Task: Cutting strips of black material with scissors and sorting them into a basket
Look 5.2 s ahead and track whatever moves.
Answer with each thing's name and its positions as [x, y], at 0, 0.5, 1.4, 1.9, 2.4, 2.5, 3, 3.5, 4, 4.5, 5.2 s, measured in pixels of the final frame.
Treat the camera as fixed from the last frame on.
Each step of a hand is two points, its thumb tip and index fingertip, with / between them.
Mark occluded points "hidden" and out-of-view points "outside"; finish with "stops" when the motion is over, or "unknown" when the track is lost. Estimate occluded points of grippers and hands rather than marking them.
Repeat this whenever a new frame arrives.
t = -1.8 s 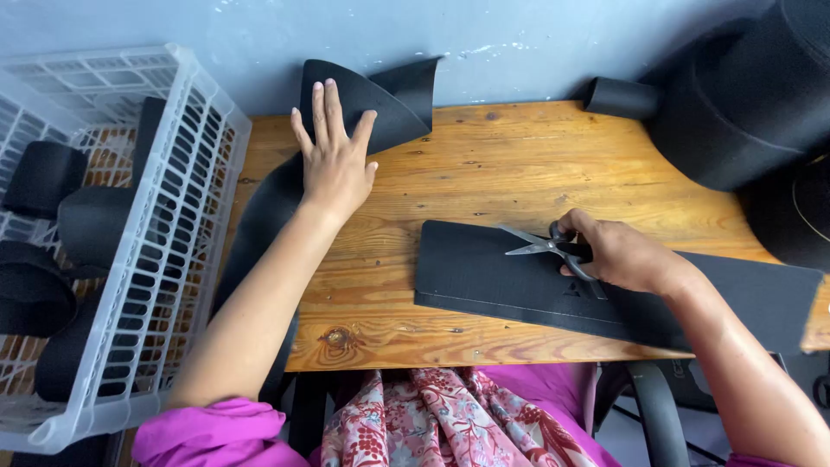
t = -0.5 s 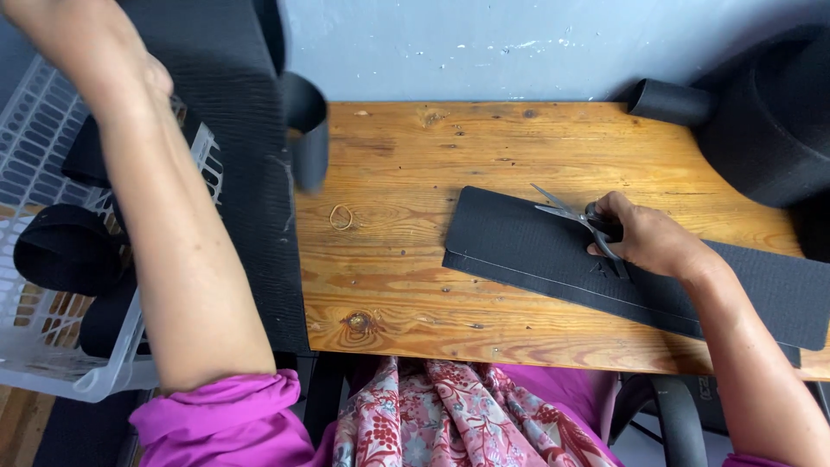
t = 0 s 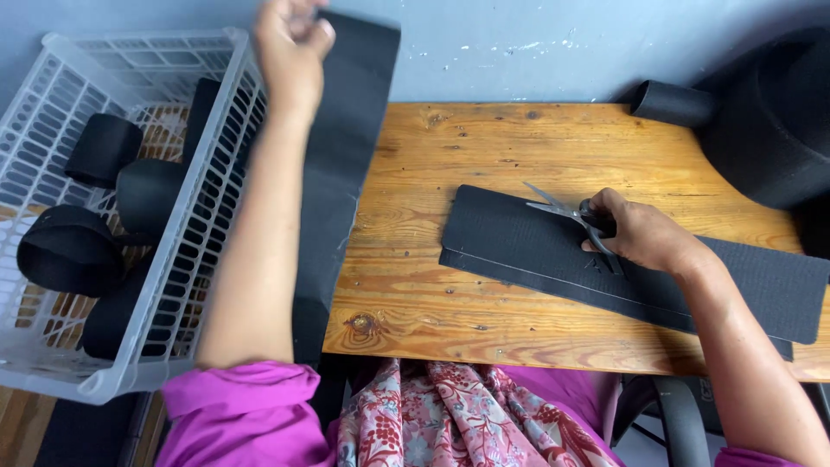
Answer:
black-handled scissors: [576, 215] [584, 193] [555, 157] [554, 151] [509, 166] [513, 168] [556, 188] [649, 250] [696, 234] [689, 204] [670, 205]
layered black panel with logo cutout: [603, 266] [604, 239] [578, 186] [584, 189] [587, 204] [584, 206] [580, 237] [577, 229] [573, 233] [561, 240] [557, 245]
long black fabric strip: [340, 156] [381, 151] [380, 172] stops
left hand: [326, 29]/[318, 7] [446, 134]/[461, 122] [450, 157]/[446, 128] [462, 163]/[459, 142] [476, 173]/[478, 155] [472, 168]/[474, 156] [456, 161]/[462, 157] [445, 152]/[451, 149] [439, 150]/[439, 147] stops
right hand: [587, 248]/[592, 214] [582, 223]/[594, 185] [576, 180]/[573, 132] [572, 178]/[570, 130] [528, 189]/[525, 146] [531, 190]/[530, 149] [565, 219]/[580, 180] [678, 277]/[688, 240] [695, 269]/[712, 248] [709, 224]/[718, 215] [748, 256]/[762, 265]

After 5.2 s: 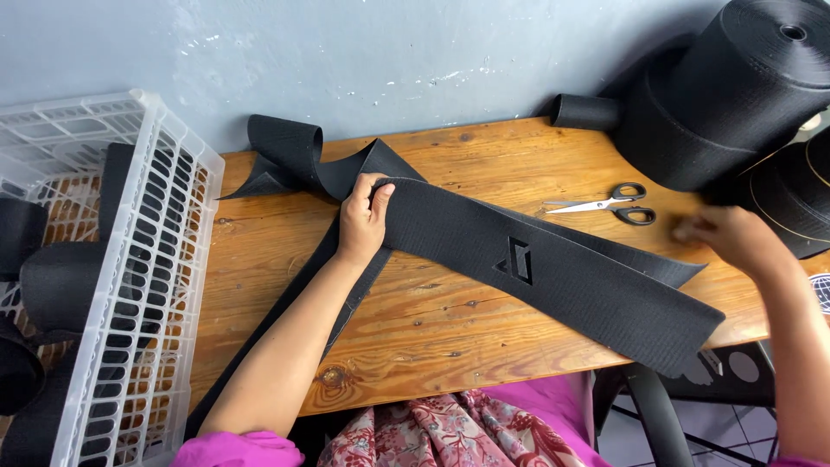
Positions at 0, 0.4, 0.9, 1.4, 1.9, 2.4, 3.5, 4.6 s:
layered black panel with logo cutout: [517, 261] [519, 254] [518, 245] [520, 235] [534, 244] [532, 247] [526, 257] [535, 246]
red rubber band: [680, 233] [751, 323] [764, 313] [780, 300] stops
left hand: [386, 186]/[387, 182] [385, 183]/[386, 181] [380, 180]/[380, 179] [376, 179]/[376, 175] [392, 184]/[387, 186] [389, 183]/[391, 178] [398, 188]/[399, 183] [410, 192]/[386, 178]
right hand: [679, 238]/[692, 244] [758, 320]/[761, 320] [764, 282]/[724, 235] [692, 269]/[693, 264] [703, 274]/[716, 265] [694, 278]/[707, 271] [599, 222]/[609, 186] [411, 178]/[413, 176]

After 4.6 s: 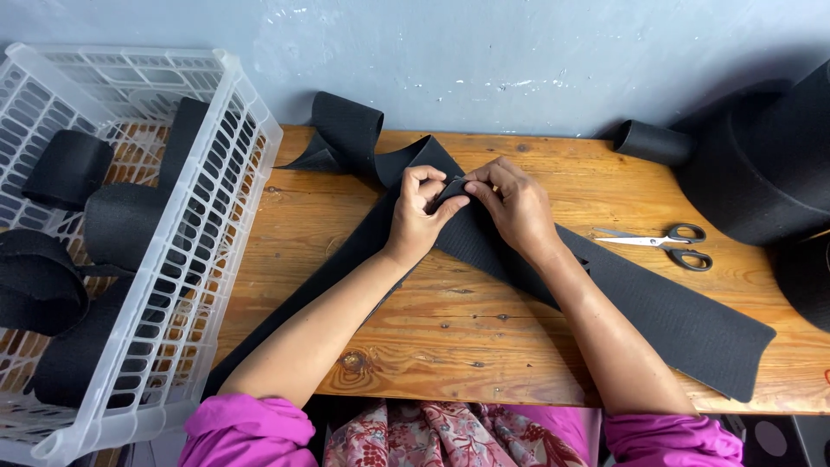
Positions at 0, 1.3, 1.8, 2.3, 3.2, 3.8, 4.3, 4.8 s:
left hand: [462, 197]/[441, 179] [455, 192]/[453, 194] [459, 190]/[464, 182] [459, 190]/[459, 183] [465, 210]/[468, 202] [464, 191]/[464, 180] [460, 188]/[461, 178] [458, 190]/[457, 181]
right hand: [468, 184]/[469, 182] [480, 175]/[478, 175] [480, 174]/[481, 177] [471, 182]/[474, 186] [520, 154]/[518, 156] [484, 173]/[486, 176] [469, 183]/[472, 186] [467, 186]/[470, 186]

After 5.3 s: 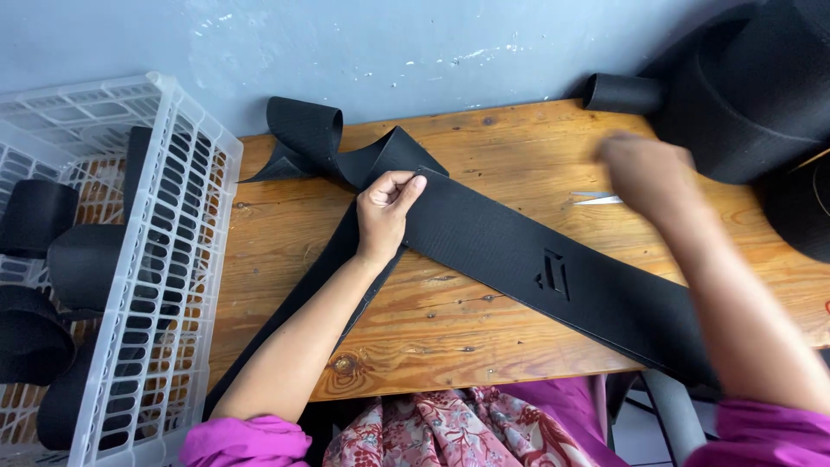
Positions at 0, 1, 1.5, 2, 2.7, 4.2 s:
black-handled scissors: [619, 198] [536, 187] [483, 194] [474, 193] [469, 196] [479, 196]
layered black panel with logo cutout: [554, 274] [550, 304] [545, 316] [540, 328] [536, 332] [532, 338]
left hand: [420, 178]/[420, 177] [428, 188]/[429, 187] [431, 192]/[431, 186] [437, 195]/[438, 189] [439, 197]/[441, 190] [443, 201]/[442, 197]
right hand: [606, 164]/[594, 162] [558, 220]/[555, 209] [507, 236]/[522, 204] [496, 231]/[513, 201] [492, 232]/[511, 205] [511, 234]/[524, 194]

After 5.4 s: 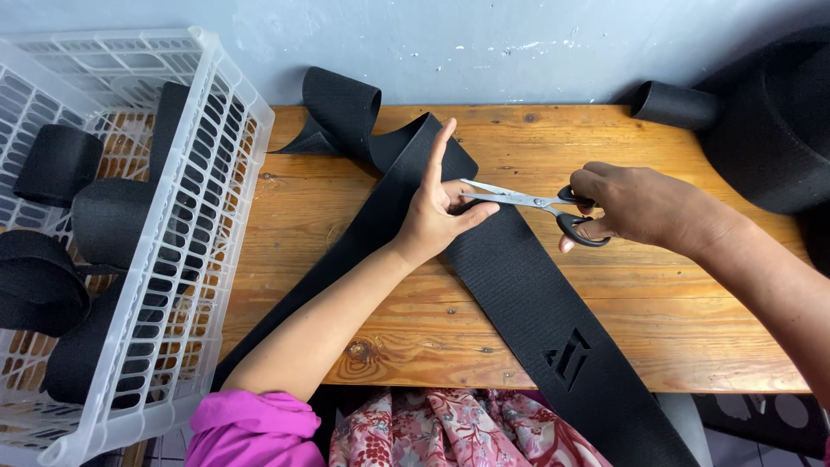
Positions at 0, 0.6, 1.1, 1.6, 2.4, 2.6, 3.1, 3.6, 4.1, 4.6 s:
black-handled scissors: [541, 202] [542, 201] [585, 165] [606, 204] [617, 192] stops
layered black panel with logo cutout: [567, 358] [566, 359] [567, 359] [569, 361] [570, 360] [572, 352] [575, 329] [547, 313] [606, 277] [581, 296]
left hand: [490, 205]/[457, 145] [495, 208]/[445, 124] [492, 205]/[445, 123] [491, 203]/[450, 128] [488, 199]/[450, 126] [484, 195]/[449, 123] [471, 189]/[484, 165] [462, 160]/[459, 171] [456, 162]/[469, 161] [460, 166]/[465, 168]
right hand: [561, 243]/[578, 203] [570, 240]/[579, 195] [589, 200]/[625, 181] [623, 247]/[646, 201] [557, 169]/[559, 166] [491, 186]/[490, 186] [472, 172]/[469, 186] [506, 150]/[475, 158] [621, 263]/[617, 222] [517, 261]/[525, 187]

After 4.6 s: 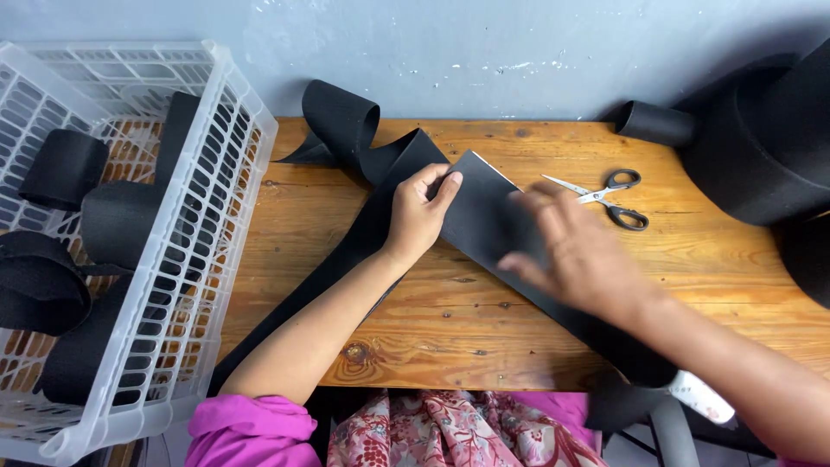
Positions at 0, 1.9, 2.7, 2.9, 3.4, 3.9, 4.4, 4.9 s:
layered black panel with logo cutout: [571, 298] [663, 90] [448, 139] [442, 161] [432, 144] [438, 154] [422, 139] [428, 143]
left hand: [456, 174]/[460, 176] [369, 183]/[408, 169] [461, 185]/[468, 185] [453, 176]/[448, 169] [435, 158]/[427, 151] [437, 161]/[428, 161] [421, 156]/[412, 143] [427, 156]/[408, 133]
right hand: [510, 264]/[517, 193] [825, 81]/outside [560, 155]/[589, 142] [550, 175]/[576, 162] [629, 226]/[634, 200] [596, 211]/[600, 195] [585, 205]/[580, 199] [586, 207]/[582, 195]

